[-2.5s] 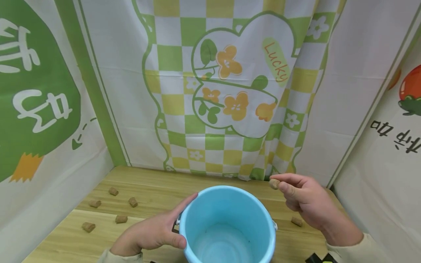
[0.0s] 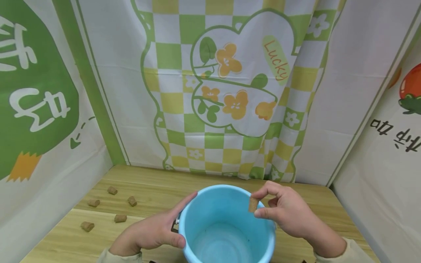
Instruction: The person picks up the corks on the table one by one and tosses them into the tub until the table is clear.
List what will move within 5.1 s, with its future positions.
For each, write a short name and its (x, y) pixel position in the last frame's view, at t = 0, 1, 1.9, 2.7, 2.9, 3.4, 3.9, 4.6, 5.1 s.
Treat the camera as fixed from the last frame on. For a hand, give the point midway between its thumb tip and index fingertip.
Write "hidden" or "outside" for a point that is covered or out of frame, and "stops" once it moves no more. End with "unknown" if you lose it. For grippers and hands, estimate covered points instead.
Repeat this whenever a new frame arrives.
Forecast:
right hand: (247, 203) (279, 185) (312, 204) (312, 211) (309, 209) (305, 208) (302, 207) stops

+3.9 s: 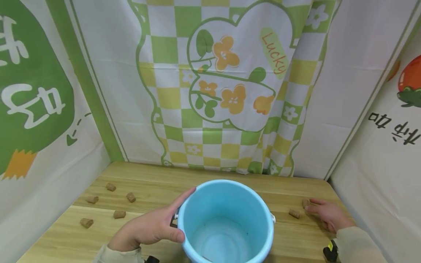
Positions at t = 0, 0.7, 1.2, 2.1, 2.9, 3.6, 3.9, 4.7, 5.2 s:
brown cork: (305, 204) (306, 205) (307, 207) (313, 205) (310, 199) (292, 184) (285, 178) (273, 179) (262, 184)
right hand: (300, 202) (298, 200) (298, 202) (304, 201) (298, 196) (282, 179) (276, 175) (266, 177) (256, 184)

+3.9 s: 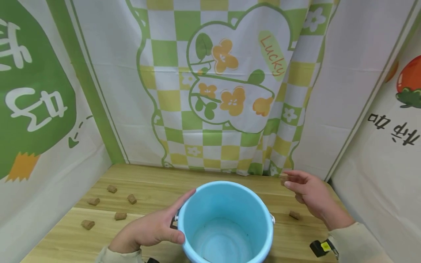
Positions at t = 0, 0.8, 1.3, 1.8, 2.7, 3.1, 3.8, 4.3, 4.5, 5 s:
brown cork: (284, 179) (272, 180) (261, 185) (254, 187) (244, 193) (215, 257) stops
right hand: (276, 176) (265, 178) (255, 185) (248, 186) (241, 186) (246, 180) (271, 169) (285, 169) (291, 173) (300, 183)

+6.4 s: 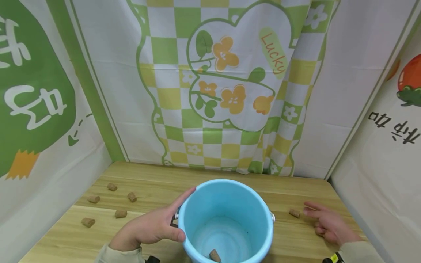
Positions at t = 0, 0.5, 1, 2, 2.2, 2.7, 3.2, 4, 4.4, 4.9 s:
brown cork: (295, 213) (294, 212) (294, 212) (294, 211) (294, 212) (296, 211) (297, 210) (295, 190) (289, 182) (279, 180)
right hand: (296, 205) (286, 209) (286, 211) (287, 210) (287, 210) (288, 208) (288, 206) (289, 185) (283, 179) (274, 178)

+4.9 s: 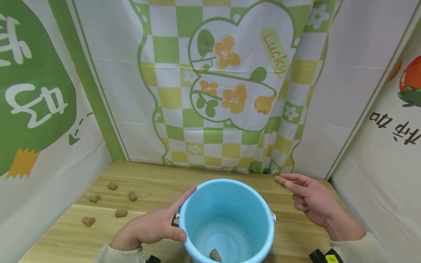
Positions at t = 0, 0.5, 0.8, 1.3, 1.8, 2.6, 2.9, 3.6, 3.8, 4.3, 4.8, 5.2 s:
brown cork: (280, 180) (272, 183) (268, 185) (259, 190) (254, 192) (252, 195) (239, 236) stops
right hand: (275, 178) (265, 181) (261, 183) (253, 187) (248, 190) (244, 192) (243, 187) (256, 184) (258, 185) (255, 196) (250, 199) (251, 196)

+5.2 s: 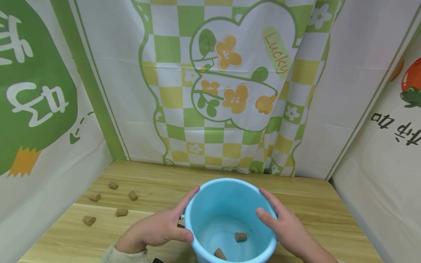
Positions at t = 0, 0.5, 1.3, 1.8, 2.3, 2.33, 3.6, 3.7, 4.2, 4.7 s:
left hand: (191, 205) (192, 204) (192, 204) (192, 204) (188, 206) (187, 205) (98, 177) (92, 177) (77, 187) (85, 207)
right hand: (252, 196) (249, 199) (257, 208) stops

